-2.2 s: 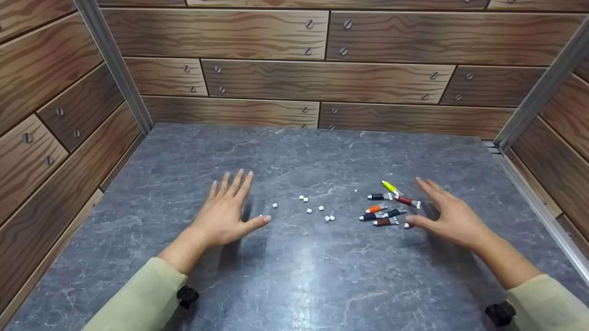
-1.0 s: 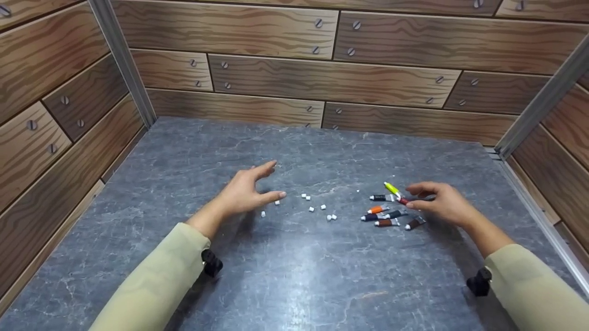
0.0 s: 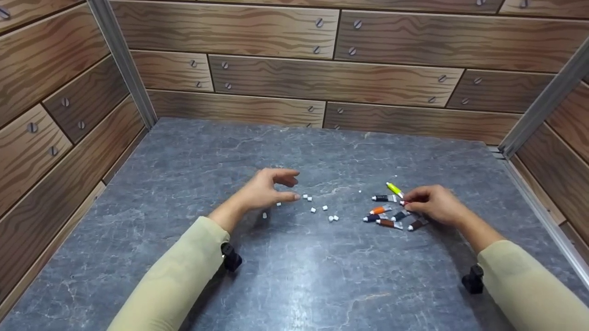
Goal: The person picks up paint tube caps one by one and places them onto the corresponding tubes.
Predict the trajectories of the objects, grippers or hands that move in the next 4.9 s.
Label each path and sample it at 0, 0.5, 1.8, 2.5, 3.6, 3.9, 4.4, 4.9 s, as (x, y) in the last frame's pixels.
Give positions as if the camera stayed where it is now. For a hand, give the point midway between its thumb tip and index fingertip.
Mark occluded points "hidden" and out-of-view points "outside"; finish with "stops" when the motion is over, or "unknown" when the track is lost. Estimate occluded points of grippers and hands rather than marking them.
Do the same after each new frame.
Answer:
red paint tube: (407, 203) (410, 199) (391, 203) (382, 205) (363, 211) (358, 214) (356, 212) (351, 210)
left hand: (309, 188) (318, 200) (324, 215) (323, 216) (323, 207) (324, 209) (326, 209) (330, 216)
right hand: (409, 207) (412, 203) (393, 208) (385, 211) (370, 216) (367, 219) (364, 215) (360, 214)

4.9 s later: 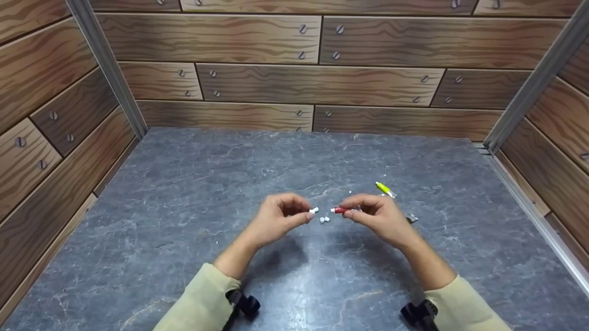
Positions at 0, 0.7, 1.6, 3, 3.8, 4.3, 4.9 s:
red paint tube: (341, 211) (338, 216) (334, 217) stops
small white cap: (312, 211) (318, 217) stops
left hand: (320, 217) (327, 222) stops

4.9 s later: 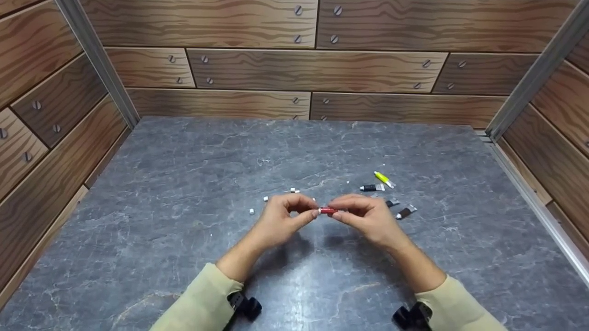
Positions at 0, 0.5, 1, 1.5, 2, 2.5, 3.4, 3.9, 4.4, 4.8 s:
red paint tube: (328, 211) (328, 211) (327, 210) (328, 211) (328, 211) (328, 211) (329, 193) (325, 173) (319, 168) (317, 173)
small white cap: (318, 211) (318, 210) (318, 210) (319, 211) (319, 211) (319, 211) (317, 192) (313, 174) (309, 169) (307, 174)
left hand: (327, 214) (327, 211) (327, 214) (327, 214) (328, 215) (328, 216) (325, 199) (322, 180) (317, 174) (315, 180)
right hand: (339, 214) (339, 214) (339, 214) (339, 214) (339, 215) (339, 215) (346, 197) (340, 176) (333, 172) (333, 176)

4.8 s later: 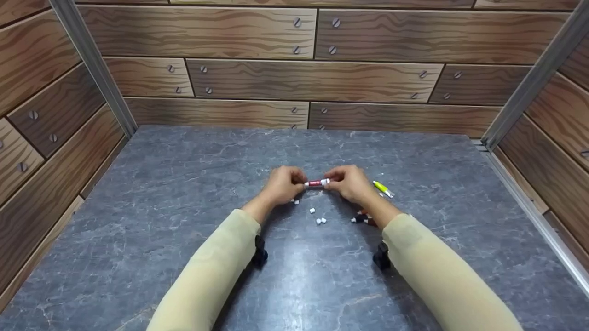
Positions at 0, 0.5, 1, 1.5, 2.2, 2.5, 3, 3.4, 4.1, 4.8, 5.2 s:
yellow paint tube: (382, 188) (382, 188) (382, 188) (382, 188) (382, 188) (379, 186) (380, 185) (380, 186) (380, 184) (366, 186) (361, 193)
left hand: (314, 189) (315, 191) (313, 190) (302, 180) (284, 177) (280, 183) (287, 199) (303, 211) (321, 219) (326, 223) (327, 225)
right hand: (332, 186) (332, 190) (337, 188) (366, 174) (387, 181) (384, 185) (384, 189) (384, 190) (385, 188) (372, 190) (366, 196)

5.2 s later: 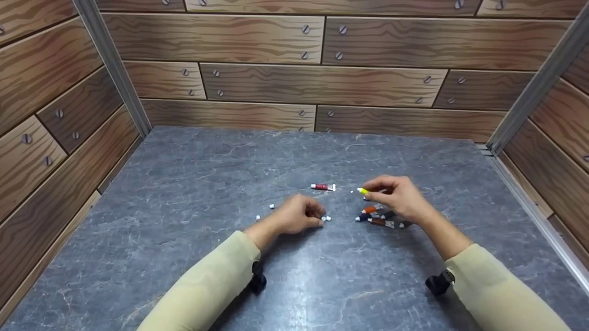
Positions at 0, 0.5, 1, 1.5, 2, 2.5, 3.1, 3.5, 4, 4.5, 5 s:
yellow paint tube: (364, 192) (360, 196) (359, 200) (352, 205) (353, 208) (345, 214) (336, 223) stops
right hand: (370, 196) (366, 201) (365, 204) (361, 210) (361, 213) (354, 218) (348, 227) stops

